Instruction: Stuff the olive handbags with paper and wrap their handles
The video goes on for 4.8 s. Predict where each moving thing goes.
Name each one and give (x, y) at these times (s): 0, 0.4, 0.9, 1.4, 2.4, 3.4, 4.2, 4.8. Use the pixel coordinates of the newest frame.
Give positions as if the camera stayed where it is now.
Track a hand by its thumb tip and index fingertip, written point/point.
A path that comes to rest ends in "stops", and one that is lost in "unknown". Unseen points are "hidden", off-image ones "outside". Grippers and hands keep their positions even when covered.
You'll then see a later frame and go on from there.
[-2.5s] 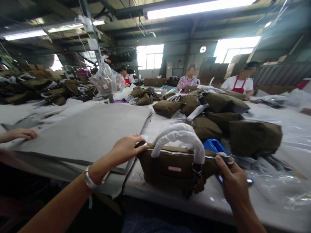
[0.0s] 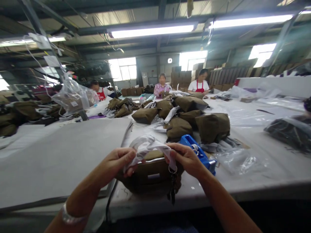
olive handbag with wrapped handles and charm: (152, 172) (153, 169) (151, 167) (146, 153) (139, 160) (140, 170) (140, 168) (138, 167)
thin tag string: hidden hidden hidden hidden (192, 150) (191, 164) (179, 166) (171, 167)
left hand: (139, 152)/(142, 165) (146, 150)/(135, 133) (146, 134)/(145, 146) (144, 129)/(141, 133) (156, 155)/(157, 143) (168, 176)/(172, 172) (164, 178)/(169, 177) (160, 174)/(163, 170)
right hand: (168, 152)/(161, 149) (165, 156)/(164, 142) (164, 149)/(162, 137) (184, 174)/(175, 171) (196, 146)/(191, 147) (200, 161)/(194, 163) (183, 173)/(180, 166) (182, 172)/(180, 171)

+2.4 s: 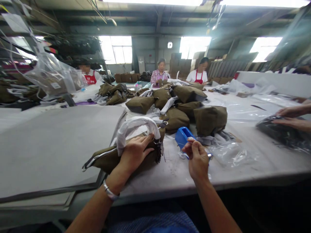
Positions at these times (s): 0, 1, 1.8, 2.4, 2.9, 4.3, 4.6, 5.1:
olive handbag with wrapped handles and charm: (131, 153) (132, 165) (132, 163) (130, 162) (131, 161) (131, 160) (132, 159) (134, 159)
thin tag string: (190, 144) (189, 159) (176, 161) (167, 162) (167, 159) (165, 162) (164, 162) (165, 155)
left hand: (151, 148)/(152, 135) (164, 172)/(168, 167) (159, 173)/(164, 173) (155, 170)/(158, 165) (153, 168)/(157, 164) (155, 167)/(156, 162) (160, 170)/(157, 162) (162, 165)/(163, 160)
right hand: (195, 141)/(189, 141) (200, 157)/(192, 158) (179, 168)/(177, 161) (178, 166)/(176, 165) (181, 160)/(178, 159) (175, 164)/(171, 165) (171, 165)/(167, 164) (170, 158)/(165, 155)

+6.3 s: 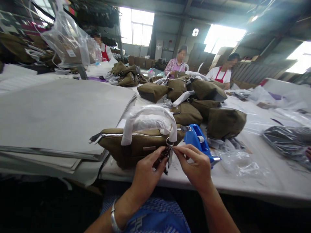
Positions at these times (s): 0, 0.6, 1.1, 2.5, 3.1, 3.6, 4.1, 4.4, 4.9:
thin tag string: (171, 148) (170, 148) (170, 148) hidden hidden (180, 147) (177, 147) stops
left hand: (166, 159)/(166, 147) (163, 157)/(165, 149) (166, 155)/(166, 146) (164, 160)/(169, 152) (165, 144)/(167, 145) (165, 138)/(165, 138) (175, 148)/(179, 145) (175, 149)/(177, 141) (175, 150)/(178, 142)
right hand: (177, 151)/(173, 149) (175, 152)/(172, 150) (176, 152)/(174, 152) (174, 149)/(168, 149) (175, 152)/(171, 147) (196, 155)/(194, 151) (180, 150)/(178, 147) (178, 149)/(178, 148) (178, 150)/(177, 149)

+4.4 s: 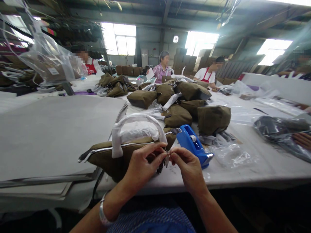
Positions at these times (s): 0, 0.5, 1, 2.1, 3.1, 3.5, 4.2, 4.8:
olive handbag with wrapped handles and charm: (129, 154) (129, 154) (129, 154) (134, 159) (103, 154) (92, 152) (136, 153) (133, 159)
white serrated tie strip: hidden hidden hidden hidden hidden hidden (174, 120) (155, 164)
left hand: (166, 155)/(167, 146) (167, 156)/(168, 147) (167, 156)/(168, 147) (146, 127)/(142, 110) unknown
right hand: (170, 154)/(169, 153) (169, 155)/(169, 154) (168, 155)/(167, 154) (155, 134)/(156, 117) (177, 128)/(173, 126) (164, 133)/(167, 132) (179, 132)/(175, 138) (170, 142)/(148, 150)

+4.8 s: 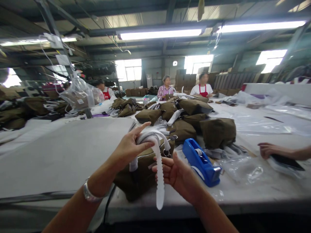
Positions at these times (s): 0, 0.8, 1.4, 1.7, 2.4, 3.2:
white serrated tie strip: (159, 172) (152, 152) (155, 141) (149, 134) (146, 134) (156, 145)
left hand: (156, 142)/(150, 124) (149, 133)/(149, 129) (147, 131)/(147, 128) (146, 129)/(146, 125) (144, 136)/(149, 132) (146, 127)/(150, 126)
right hand: (171, 153)/(154, 161) (154, 150)/(151, 157) (160, 151)/(155, 141) (153, 141)/(150, 140) (148, 137)/(147, 138) (171, 145)/(165, 141)

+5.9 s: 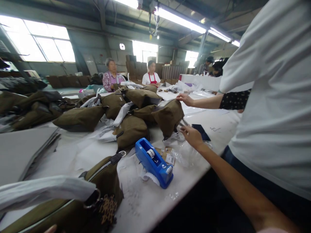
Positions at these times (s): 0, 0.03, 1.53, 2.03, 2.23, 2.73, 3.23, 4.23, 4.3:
brown barcode hang tag: (168, 157) (168, 157) (178, 147) (179, 155) (179, 159) (180, 168) (179, 166) outside outside
right hand: (181, 132)/(180, 131) (179, 134)/(178, 133) (174, 145)/(171, 144) (162, 158)/(165, 156) (163, 159)/(167, 157) (166, 164)/(168, 162) (168, 161)/(170, 160) outside outside

